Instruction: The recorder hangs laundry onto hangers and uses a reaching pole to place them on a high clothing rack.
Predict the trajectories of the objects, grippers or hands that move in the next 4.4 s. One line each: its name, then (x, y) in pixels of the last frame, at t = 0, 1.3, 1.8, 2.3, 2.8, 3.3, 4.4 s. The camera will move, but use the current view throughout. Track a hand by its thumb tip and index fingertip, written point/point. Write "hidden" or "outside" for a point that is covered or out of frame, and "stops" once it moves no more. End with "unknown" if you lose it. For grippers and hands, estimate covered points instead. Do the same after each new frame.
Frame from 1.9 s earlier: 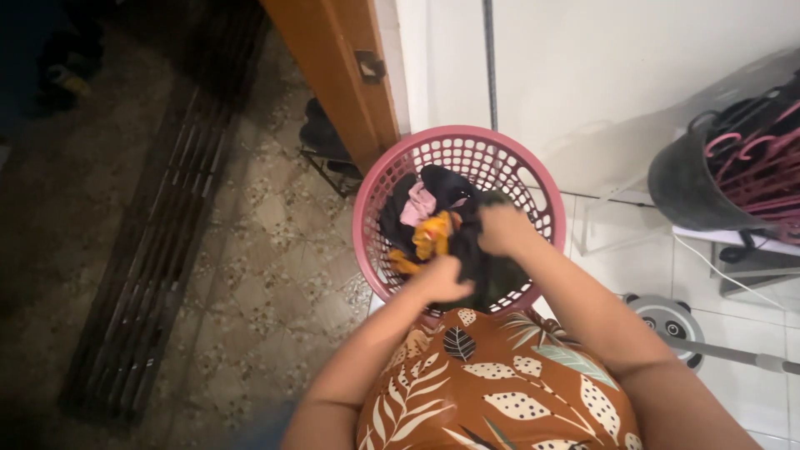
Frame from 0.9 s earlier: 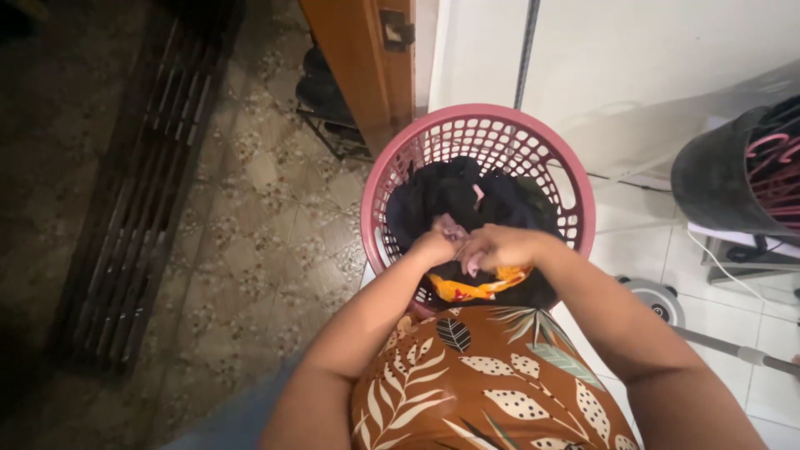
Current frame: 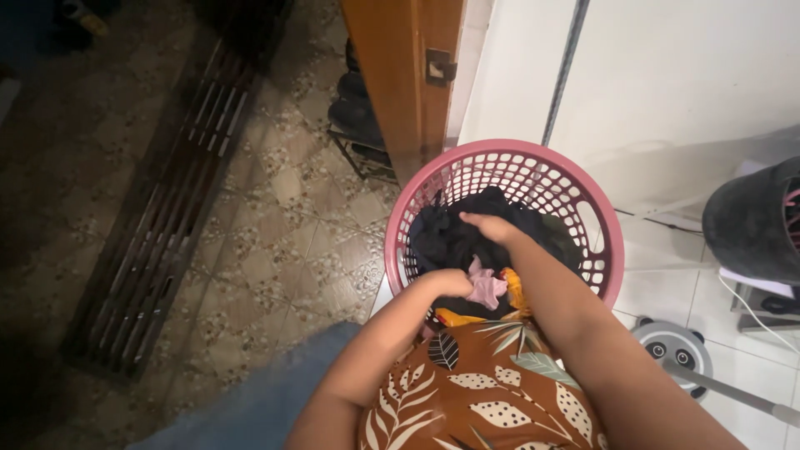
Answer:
black trousers: (456, 234) (625, 119) (564, 201) (545, 276) (552, 313) (576, 320) (617, 260)
left hand: (470, 299)/(468, 296) (470, 197)/(380, 184) (396, 184)/(377, 146) (525, 305)/(534, 284) (519, 269)/(566, 242) (541, 142)/(598, 87) (560, 256)/(586, 249)
right hand: (461, 213)/(460, 220) outside (782, 150)/(751, 195) (552, 248)/(548, 201) (605, 210)/(564, 187) (553, 250)/(662, 166) (678, 293)/(656, 264)

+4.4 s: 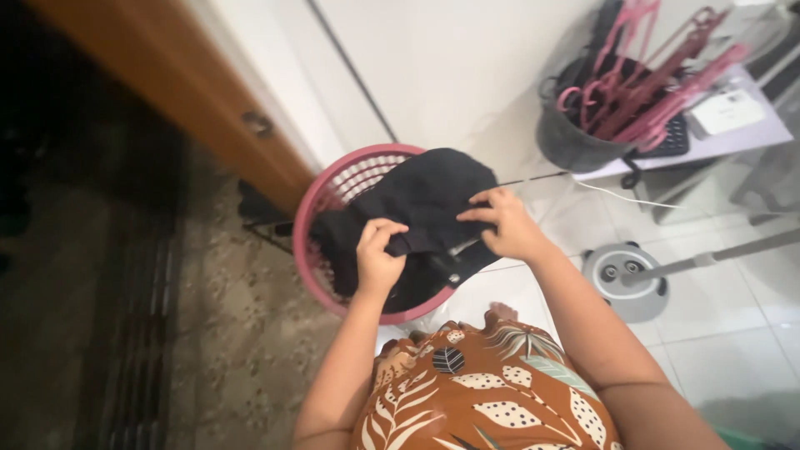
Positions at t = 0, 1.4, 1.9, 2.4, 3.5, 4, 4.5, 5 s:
black trousers: (419, 222) (404, 227) (405, 225) (405, 226) (352, 250) (356, 257) (358, 259) (357, 252)
pink plastic hanger: hidden (664, 95) (697, 34) (521, 232) (445, 227) (448, 221) (387, 275) (411, 220)
left hand: (397, 241)/(402, 226) (431, 197)/(420, 187) (428, 200)/(418, 185) (376, 227)/(374, 209) (340, 222)/(339, 202) (342, 242)/(340, 215) (329, 238)/(328, 219) (316, 224)/(316, 201)
right hand: (494, 226)/(464, 214) (616, 132)/(611, 121) (635, 36)/(621, 24) (449, 189)/(445, 181) (396, 265)/(402, 274) (373, 213)/(381, 232) (387, 214)/(393, 226) (418, 247)/(425, 257)

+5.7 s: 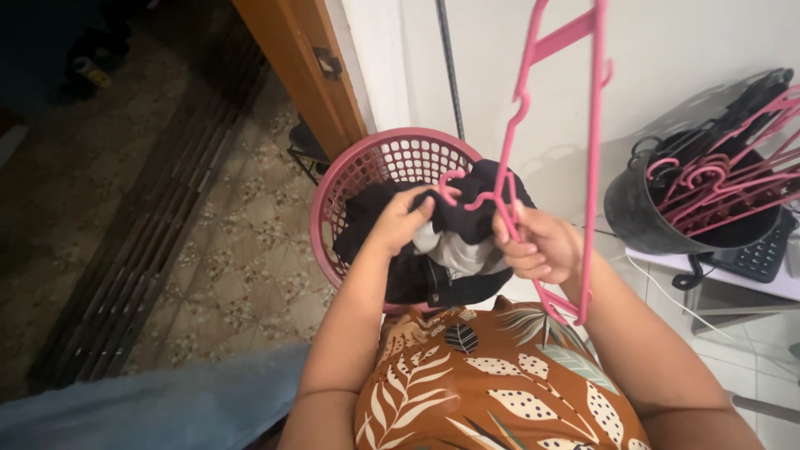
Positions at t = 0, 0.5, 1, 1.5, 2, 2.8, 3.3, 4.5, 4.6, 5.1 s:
black trousers: (431, 238) (434, 240) (436, 236) (444, 230) (434, 232) (430, 228) (431, 223) (440, 191) (436, 192) (427, 191)
pink plastic hanger: (550, 169) (510, 200) (488, 216) (494, 214) (504, 172) (466, 260) (458, 235) (530, 153) (541, 142) (476, 101)
left hand: (434, 199)/(446, 195) (427, 209)/(421, 182) (424, 210)/(425, 199) (428, 217)/(433, 217) (432, 224)/(449, 212) (430, 188)/(444, 189) (415, 160)/(432, 163) (374, 189)/(363, 165) (360, 184)/(356, 168) (412, 128)/(393, 112)
right hand: (517, 206)/(508, 237) (505, 226)/(504, 254) (489, 240)/(493, 271) (483, 238)/(488, 265) (482, 200)/(486, 234) (472, 217)/(474, 209) (468, 201)/(475, 187) (545, 119)/(558, 116) (549, 110)/(562, 113) (500, 130)/(525, 127)

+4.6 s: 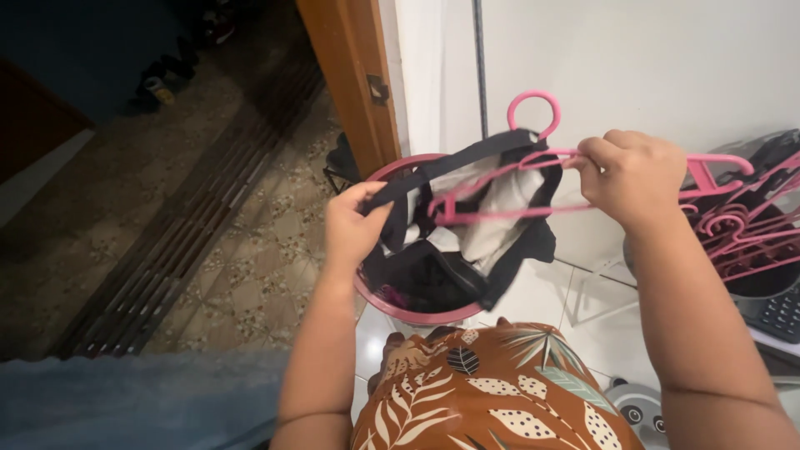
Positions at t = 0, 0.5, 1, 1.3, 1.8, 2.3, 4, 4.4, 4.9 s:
black trousers: (460, 219) (454, 215) (426, 218) (421, 206) (430, 200) (443, 177) (183, 28) outside outside
pink plastic hanger: (562, 181) (505, 139) (420, 167) (410, 155) (409, 141) (390, 104) hidden hidden hidden
metal reaching pole: (481, 69) (481, 69) (481, 69) (481, 69) (481, 69) outside (178, 243) outside (90, 186)
left hand: (391, 205)/(389, 190) (445, 157)/(430, 142) (347, 152)/(328, 142) (331, 152)/(340, 146) (356, 155)/(325, 131) (353, 134)/(327, 143) unknown
right hand: (571, 153)/(584, 157) (526, 166)/(549, 165) (567, 172)/(561, 131) (585, 208)/(563, 165) (518, 142)/(527, 135) (492, 64)/(490, 53) (389, 209)/(391, 152) outside (68, 69)/outside

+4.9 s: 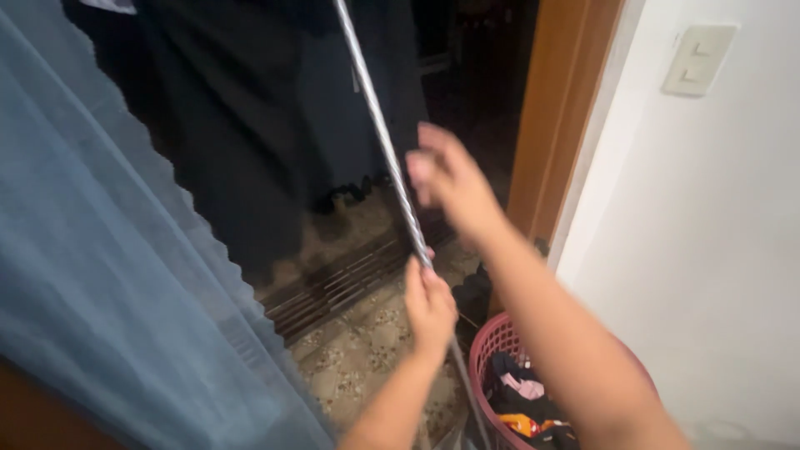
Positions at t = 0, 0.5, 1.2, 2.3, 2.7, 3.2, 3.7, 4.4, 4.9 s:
metal reaching pole: (412, 225) (404, 218) (441, 243) (503, 141) (470, 96) (445, 72) (440, 67) (440, 78) (448, 101)
left hand: (434, 272)/(433, 252) (395, 168)/(399, 153) (455, 153)/(447, 129) (492, 242)/(512, 252) (471, 163)/(488, 173) (446, 119)/(463, 126) (443, 98)/(463, 106) (448, 110)/(465, 113) (453, 123)/(476, 135)
right hand: (415, 168)/(420, 134) (433, 371)/(424, 383) (433, 391)/(440, 397) (496, 200)/(507, 186) (474, 125)/(479, 113) (450, 79)/(459, 59) (446, 60)/(458, 37) (445, 70)/(456, 46) (450, 86)/(457, 66)

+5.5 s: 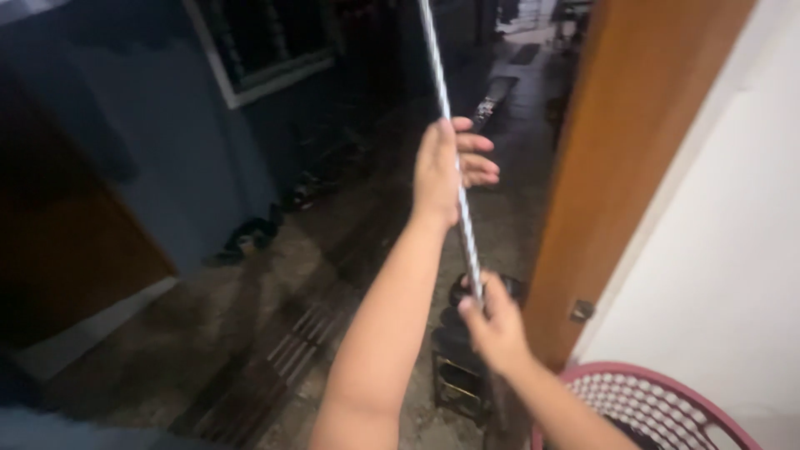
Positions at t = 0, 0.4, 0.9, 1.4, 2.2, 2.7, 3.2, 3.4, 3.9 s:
metal reaching pole: (459, 188) (458, 240) (495, 314) outside outside outside (694, 266) (710, 296) (710, 296)
left hand: (442, 124)/(467, 127) (459, 263)/(466, 262) (458, 384)/(471, 329) outside outside outside outside outside outside
right hand: (464, 298)/(465, 281) (474, 281)/(481, 249) (473, 407)/(467, 381) outside outside outside/(790, 301) (687, 306)/(689, 288) (659, 366)/(656, 341) outside

